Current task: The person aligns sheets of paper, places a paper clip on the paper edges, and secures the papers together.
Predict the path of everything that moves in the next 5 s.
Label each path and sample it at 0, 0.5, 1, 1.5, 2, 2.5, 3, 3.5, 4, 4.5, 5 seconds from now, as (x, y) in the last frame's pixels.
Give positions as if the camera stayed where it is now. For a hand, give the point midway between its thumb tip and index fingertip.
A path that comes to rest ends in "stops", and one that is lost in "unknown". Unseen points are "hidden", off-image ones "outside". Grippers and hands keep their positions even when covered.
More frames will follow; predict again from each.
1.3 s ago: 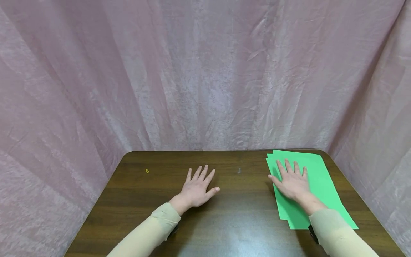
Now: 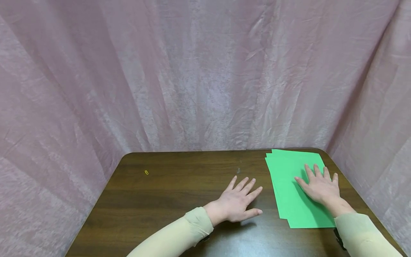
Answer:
stack of green paper sheets: (306, 185) (306, 185) (305, 184) (303, 185) (299, 186) (291, 186) (285, 187) (276, 186) (269, 188) (263, 189) (256, 189)
left hand: (260, 198) (279, 212) (297, 226) (296, 227) (292, 227) (284, 228) (277, 229) (266, 229) (256, 230) (249, 231) (240, 231)

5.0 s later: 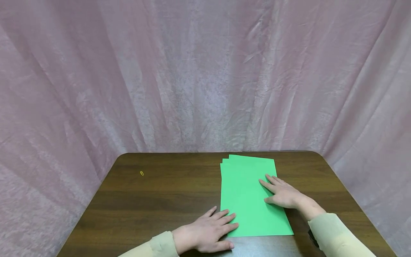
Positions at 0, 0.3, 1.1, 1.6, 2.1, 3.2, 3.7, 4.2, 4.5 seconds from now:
stack of green paper sheets: (252, 191) (245, 192) (230, 192) (223, 190) stops
left hand: (234, 233) (228, 234) (213, 233) (205, 228) (205, 225) (186, 183) stops

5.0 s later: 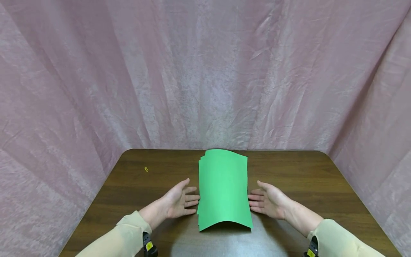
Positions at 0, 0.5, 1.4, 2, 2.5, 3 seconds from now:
stack of green paper sheets: (223, 184) (230, 188) (231, 186) (232, 184) (227, 186) (226, 189)
left hand: (192, 183) (192, 183) (196, 187) (200, 186) (207, 189) (207, 191)
right hand: (252, 188) (247, 196) (247, 197) (249, 199) (246, 200) (246, 198)

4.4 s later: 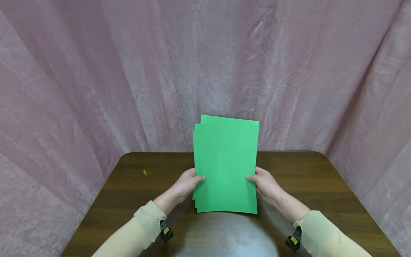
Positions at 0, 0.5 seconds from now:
stack of green paper sheets: (225, 166) (227, 156)
left hand: (203, 173) (204, 163)
right hand: (243, 171) (243, 162)

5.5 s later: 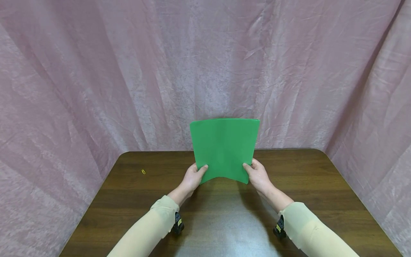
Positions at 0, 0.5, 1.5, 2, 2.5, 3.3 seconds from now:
left hand: (206, 164) (201, 153) (200, 134) (202, 136) stops
right hand: (240, 161) (240, 161) (240, 155) (241, 154) (245, 138) (245, 115)

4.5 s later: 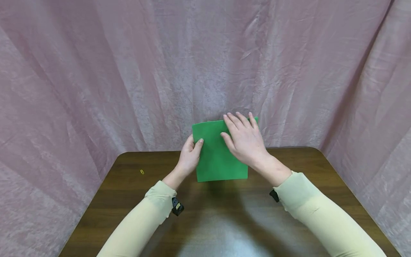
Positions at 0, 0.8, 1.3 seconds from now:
right hand: (221, 124) (248, 130) (246, 137)

